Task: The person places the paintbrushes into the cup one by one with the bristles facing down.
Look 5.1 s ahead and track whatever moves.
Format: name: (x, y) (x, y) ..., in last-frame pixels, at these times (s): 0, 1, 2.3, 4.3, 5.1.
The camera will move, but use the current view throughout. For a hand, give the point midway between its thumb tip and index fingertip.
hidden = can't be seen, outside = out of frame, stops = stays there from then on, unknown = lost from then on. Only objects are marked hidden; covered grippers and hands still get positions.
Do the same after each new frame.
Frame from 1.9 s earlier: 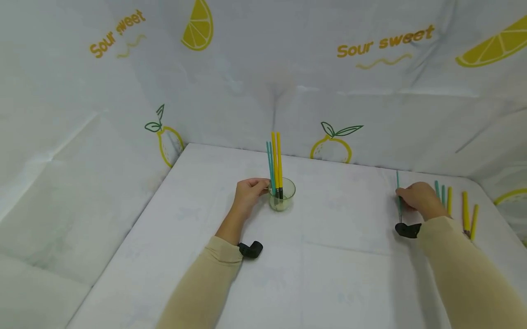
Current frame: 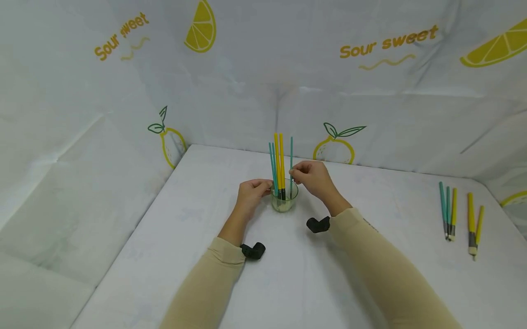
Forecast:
right hand: (297, 172) (291, 175) (349, 169) (452, 213) (451, 211)

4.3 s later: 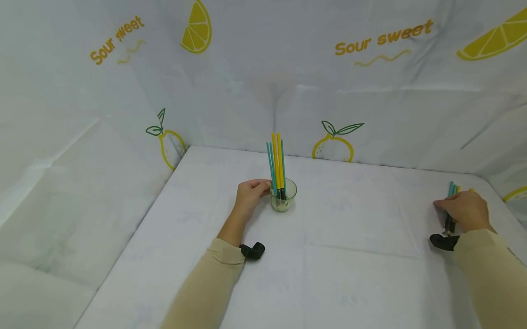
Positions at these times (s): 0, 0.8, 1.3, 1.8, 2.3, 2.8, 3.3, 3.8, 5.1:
medium teal paintbrush: (449, 201) (438, 203) (401, 182) (364, 162) (326, 149) (296, 160) (288, 167) stops
right hand: (453, 209) (452, 206) (408, 180) (370, 163) (330, 152) (301, 162) (294, 169) (292, 171) (315, 165)

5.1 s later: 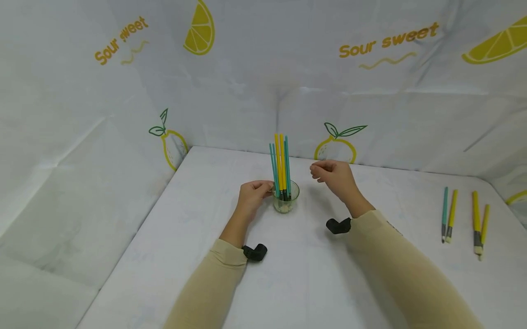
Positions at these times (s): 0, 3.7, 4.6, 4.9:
thin yellow paintbrush: (484, 231) hidden (319, 153) (301, 160)

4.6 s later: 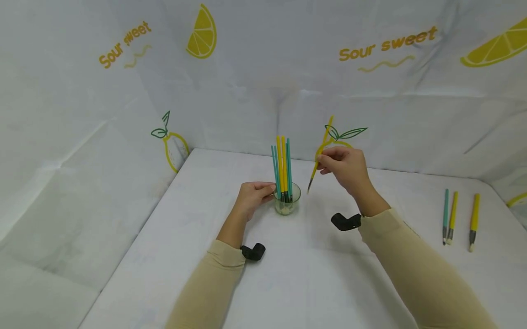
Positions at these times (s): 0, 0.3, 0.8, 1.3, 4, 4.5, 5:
thin yellow paintbrush: (319, 154) (302, 162) (294, 172) stops
medium yellow paintbrush: (453, 218) (453, 218) (453, 218) (453, 218) (451, 217) (445, 198) (398, 181)
right hand: (325, 157) (307, 163) (300, 175) (299, 177) (465, 221) (451, 202) unknown

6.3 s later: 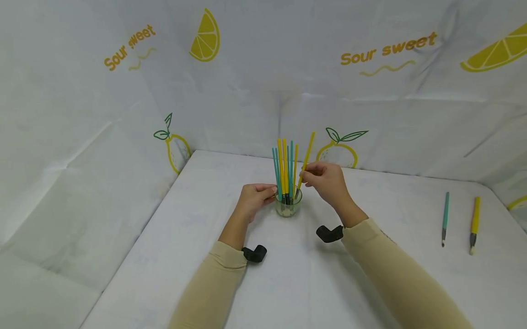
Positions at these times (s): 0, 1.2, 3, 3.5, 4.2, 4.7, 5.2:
thick yellow paintbrush: (475, 225) (475, 225) (475, 225) (447, 199) (436, 188) (377, 165) (330, 156)
right hand: (308, 173) (302, 182) unknown

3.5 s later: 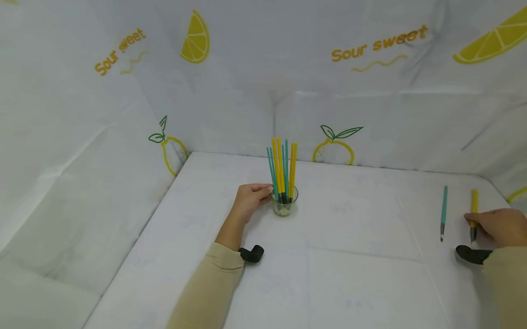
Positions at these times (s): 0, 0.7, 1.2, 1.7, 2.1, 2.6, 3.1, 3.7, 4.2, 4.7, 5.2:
thick yellow paintbrush: (453, 201) (433, 183) (372, 161) (324, 154) (299, 164) (284, 175) (282, 175) stops

